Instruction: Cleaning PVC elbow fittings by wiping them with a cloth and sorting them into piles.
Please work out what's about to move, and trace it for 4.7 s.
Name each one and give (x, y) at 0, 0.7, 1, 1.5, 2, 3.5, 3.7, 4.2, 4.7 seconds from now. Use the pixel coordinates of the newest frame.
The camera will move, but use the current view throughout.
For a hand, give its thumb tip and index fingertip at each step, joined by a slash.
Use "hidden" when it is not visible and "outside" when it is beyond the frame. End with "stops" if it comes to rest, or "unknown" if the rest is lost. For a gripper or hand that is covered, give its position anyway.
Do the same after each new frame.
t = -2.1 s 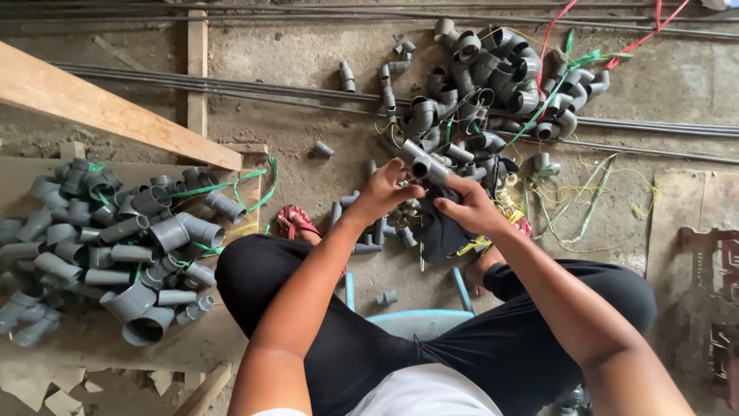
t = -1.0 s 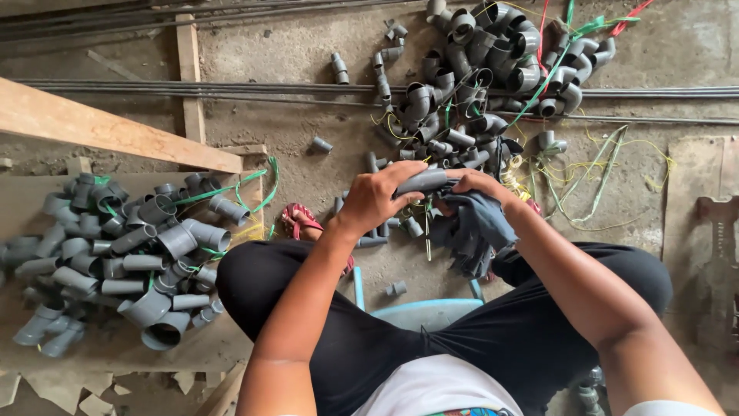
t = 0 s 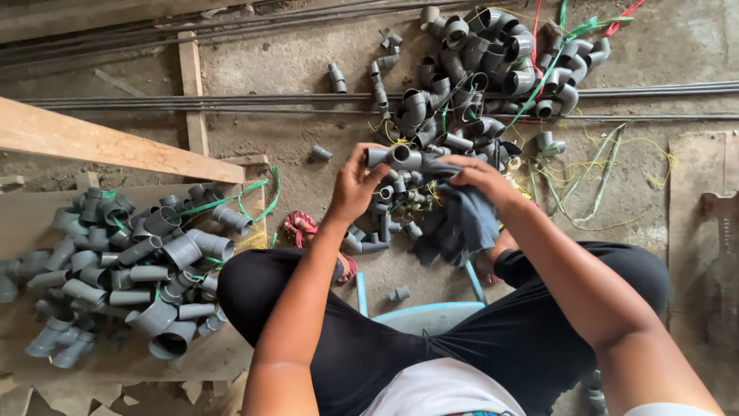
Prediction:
gray PVC tee fitting: (395, 157) (400, 177) (406, 191) (405, 186) (412, 178) (401, 193) (394, 187) (378, 161) (381, 160)
dark blue-gray cloth: (460, 214) (458, 224) (446, 224) (436, 241) (451, 235) (446, 224) (442, 186) (453, 223) (456, 219)
left hand: (391, 167)/(385, 151) (395, 164)/(392, 175) (408, 179)/(399, 188) (404, 175)/(397, 178) (416, 191)/(410, 162) (405, 174)/(401, 201) (399, 166)/(396, 193) (368, 140)/(377, 172) (369, 152)/(373, 173)
right hand: (452, 185)/(431, 167) (438, 208)/(419, 185) (433, 225)/(420, 209) (421, 223)/(421, 219) (438, 200)/(410, 194) (432, 218)/(422, 207) (442, 206)/(418, 189) (457, 201)/(432, 170) (453, 193)/(420, 165)

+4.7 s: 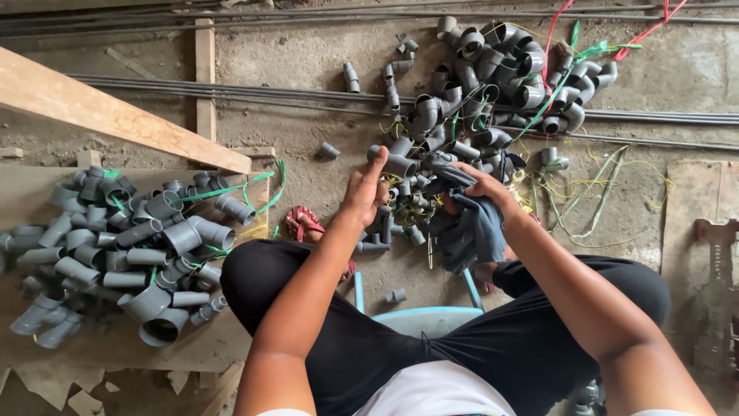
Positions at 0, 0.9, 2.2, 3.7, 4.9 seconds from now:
gray PVC tee fitting: (395, 159) (407, 178) (392, 179) (406, 165) (400, 156)
dark blue-gray cloth: (466, 223) (465, 211) (437, 209) (441, 214) (455, 180)
left hand: (384, 150)/(386, 172) (404, 166)/(422, 151) (400, 157)/(395, 177) (399, 146)/(405, 142) (389, 153)/(388, 168)
right hand: (466, 196)/(434, 167) (452, 179)/(438, 165) (433, 195)/(438, 174) (435, 207)/(423, 180) (473, 167)/(468, 132)

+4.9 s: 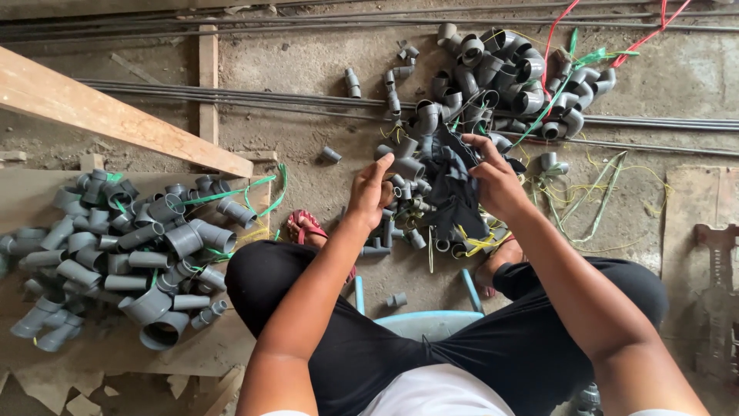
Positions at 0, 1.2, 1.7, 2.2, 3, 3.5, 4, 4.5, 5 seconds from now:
gray PVC tee fitting: (401, 161) (369, 142) (378, 148) (375, 147) (389, 151) (414, 173) (417, 177) (421, 178) (424, 170)
dark blue-gray cloth: (455, 185) (404, 153) (414, 161) (408, 159) (423, 168) (423, 189) (449, 178) (434, 195) (437, 185)
left hand: (390, 158)/(389, 173) (348, 139)/(357, 162) (362, 142)/(366, 167) (355, 139)/(363, 168) (370, 147)/(377, 172) (413, 164)/(407, 173) (418, 170)/(414, 181) (421, 165)/(417, 179) (419, 168)/(411, 177)
right hand: (473, 172)/(468, 137) (436, 182)/(433, 187) (460, 169)/(468, 178) (443, 181)/(438, 169) (454, 163)/(460, 142) (430, 212)/(441, 156) (420, 224)/(441, 153) (423, 218)/(446, 149) (445, 194)/(450, 149)

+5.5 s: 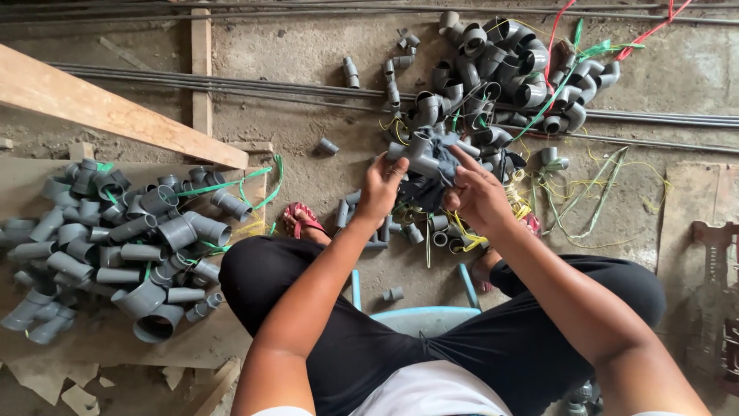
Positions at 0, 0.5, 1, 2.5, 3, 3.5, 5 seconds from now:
gray PVC tee fitting: (415, 156) (406, 165) (377, 150) hidden (435, 152) (493, 124) (443, 156)
dark blue-gray cloth: (430, 173) (407, 201) (398, 187) (458, 164) (468, 176) (492, 165) (476, 180)
left hand: (408, 158)/(406, 154) (402, 154)/(400, 163) (370, 139)/(376, 155) (438, 173)/(446, 154) (411, 143)/(415, 136) (454, 192)/(441, 192) (437, 171)/(401, 119)
right hand: (462, 171)/(456, 147) (481, 161)/(476, 131) (435, 197)/(430, 191) (464, 147)/(470, 123) (437, 171)/(445, 160) (514, 116)/(484, 137) (474, 133)/(462, 155)

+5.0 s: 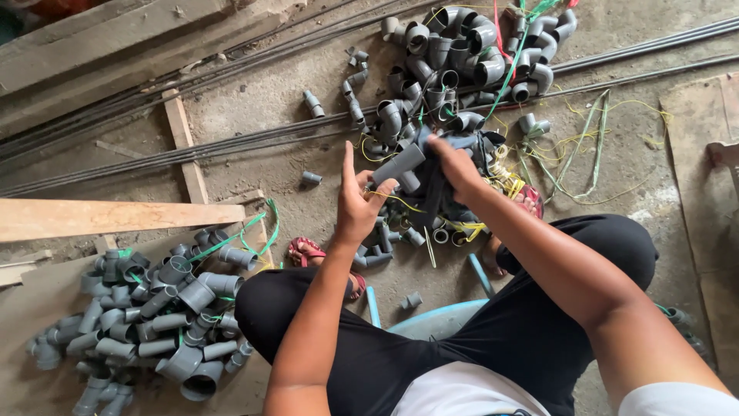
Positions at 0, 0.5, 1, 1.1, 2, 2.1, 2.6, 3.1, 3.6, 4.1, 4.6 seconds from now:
gray PVC tee fitting: (398, 166) (379, 179) (376, 163) (379, 164) (398, 178) (398, 182) (391, 190) (392, 184) (391, 183) (354, 170) (344, 170)
dark blue-gray cloth: (436, 179) (403, 155) (441, 163) (423, 172) (443, 135) (443, 135) (443, 135) (443, 135) (443, 135) (443, 135) (432, 165)
short yellow string: (396, 200) hidden hidden hidden hidden (383, 184) (386, 189) (385, 184) (384, 188) (365, 136) (364, 148)
left hand: (391, 184)/(346, 145) (391, 178)/(372, 170) (372, 178)/(359, 162) (373, 178)/(360, 163) (391, 191)/(380, 169) (391, 194)/(379, 174) (387, 202)/(374, 178) (381, 194)/(368, 166) (377, 192)/(362, 163) (348, 177)/(335, 176) (344, 170)/(333, 177)
right hand: (422, 136)/(423, 157) (417, 161)/(399, 141) (443, 186)/(423, 147) (423, 193)/(413, 136) (408, 164)/(412, 183) (408, 168)/(411, 187) (407, 173)/(398, 188) (407, 176)/(397, 168) (406, 184)/(398, 169) (445, 124)/(440, 117) (434, 185)/(440, 187)

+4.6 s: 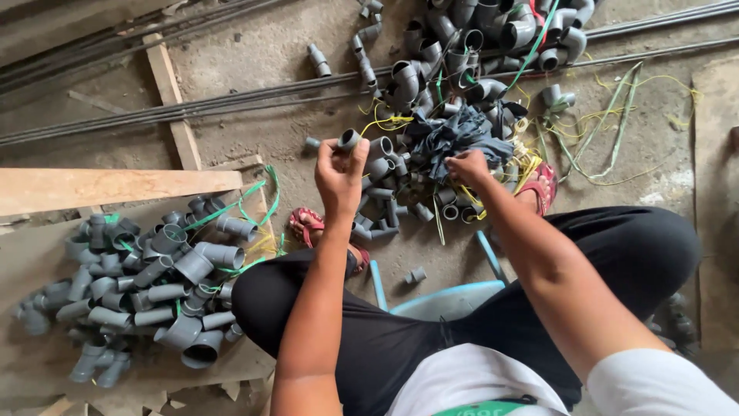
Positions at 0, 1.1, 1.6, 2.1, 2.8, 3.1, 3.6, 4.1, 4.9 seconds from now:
gray PVC tee fitting: (363, 144) (355, 146) (405, 176) (410, 177) (393, 172) (396, 173) (394, 167) (395, 174) (405, 163)
dark blue-gray cloth: (457, 141) (461, 137) (451, 281) (443, 223) (421, 237) (421, 246) (428, 270) (408, 313) (405, 297)
short yellow string: (387, 120) (343, 124) (392, 140) (382, 129) (384, 132) (389, 117) (385, 132) (378, 132) (367, 134)
left hand: (364, 144)/(350, 151) (347, 140)/(361, 149) (397, 150)/(411, 167) (406, 153)/(419, 165) (388, 140)/(398, 166) (395, 145)/(400, 168) (397, 160)/(387, 170) (412, 182)/(388, 162) (409, 189)/(401, 154)
right hand: (446, 159)/(451, 160) (509, 95)/(505, 92) (451, 123)/(452, 125) (430, 147)/(432, 139) (428, 160)/(423, 151) (422, 185)/(411, 181) (424, 201)/(399, 191) (435, 206)/(404, 198) (421, 169)/(428, 193)

